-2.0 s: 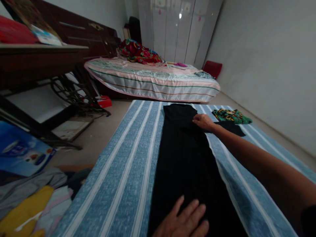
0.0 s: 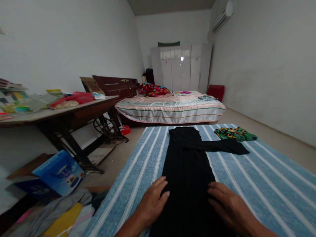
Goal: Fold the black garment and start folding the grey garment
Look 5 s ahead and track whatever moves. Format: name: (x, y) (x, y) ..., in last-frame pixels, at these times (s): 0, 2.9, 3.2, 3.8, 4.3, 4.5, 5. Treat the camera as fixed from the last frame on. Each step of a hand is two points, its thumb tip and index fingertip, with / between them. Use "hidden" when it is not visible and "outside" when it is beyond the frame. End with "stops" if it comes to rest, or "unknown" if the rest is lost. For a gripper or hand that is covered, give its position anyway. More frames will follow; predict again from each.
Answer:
black long-sleeved garment: (188, 171) (192, 160) (192, 165) (192, 166) (183, 159) (185, 161) (186, 161)
left hand: (165, 193)/(167, 183) (178, 147)/(177, 142) (177, 148)/(176, 142) (177, 146)/(176, 142) (173, 141)/(173, 139) (169, 136)/(171, 133) (171, 132)/(173, 131)
right hand: (213, 200)/(206, 193) (187, 137)/(186, 136) (171, 131)/(174, 130) (175, 132)/(175, 131) (181, 141)/(181, 140) (185, 145)/(185, 144) (188, 141)/(188, 140)

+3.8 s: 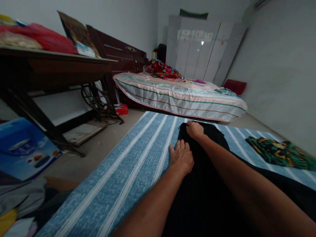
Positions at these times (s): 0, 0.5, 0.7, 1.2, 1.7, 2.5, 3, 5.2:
black long-sleeved garment: (203, 184) (194, 173) (195, 177) (195, 176) (197, 175) stops
left hand: (188, 152)/(186, 143) (183, 141)/(182, 137) (177, 132)/(180, 128) (179, 125)/(182, 125) (182, 124)/(182, 122) (183, 123)/(181, 124) (186, 124)/(182, 122) (182, 121)/(183, 119)
right hand: (186, 127)/(186, 126) (198, 146)/(197, 143) (204, 155)/(203, 151) (211, 149)/(209, 147) (226, 151)/(226, 153) (231, 156)/(239, 158) (234, 150)/(241, 156) (236, 156)/(242, 155)

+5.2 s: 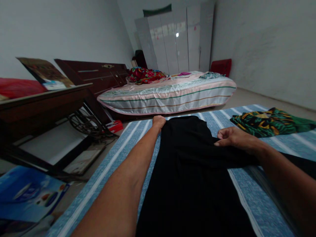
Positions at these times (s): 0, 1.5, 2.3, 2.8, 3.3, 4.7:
black long-sleeved garment: (191, 171) (191, 171) (190, 172) (192, 186) (196, 190) (199, 203)
left hand: (165, 123)/(166, 120) (176, 134)/(174, 130) (175, 130)/(173, 129) (171, 164)/(171, 155) (175, 216)/(172, 189) outside/(179, 212)
right hand: (215, 146)/(223, 143) (212, 150)/(211, 145) (262, 147)/(268, 147) (298, 170)/(301, 170) (307, 170)/(304, 157) outside/(308, 155)

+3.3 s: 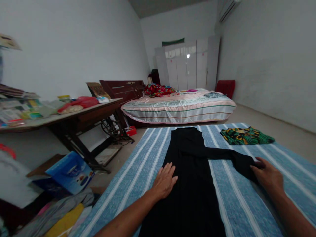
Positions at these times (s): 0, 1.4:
black long-sleeved garment: (190, 174) (191, 181)
left hand: (176, 177)/(175, 167) (184, 187)/(178, 175)

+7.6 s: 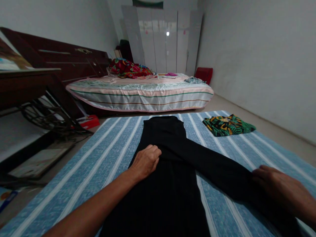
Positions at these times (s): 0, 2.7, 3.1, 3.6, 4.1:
black long-sleeved garment: (167, 171) (166, 173) (164, 174) (165, 174) (162, 178)
left hand: (156, 157)/(158, 159) (156, 160)/(159, 161) (156, 160)/(158, 161) (157, 157)/(157, 155) (152, 159)/(158, 151)
right hand: (256, 177)/(256, 184) (236, 192)/(231, 196) (184, 166)/(180, 165) (178, 159)/(177, 162) (165, 163)/(164, 167)

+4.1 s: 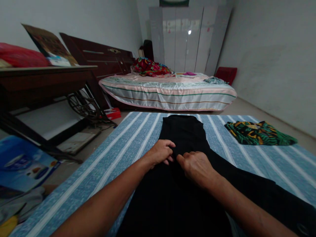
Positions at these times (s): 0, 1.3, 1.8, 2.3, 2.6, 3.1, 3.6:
black long-sleeved garment: (180, 174) (186, 168) (185, 170) (186, 169) (187, 167) (186, 170) (185, 175)
left hand: (171, 154)/(176, 147) (175, 149)/(174, 144) stops
right hand: (185, 160)/(183, 163) (287, 199)/(280, 195) unknown

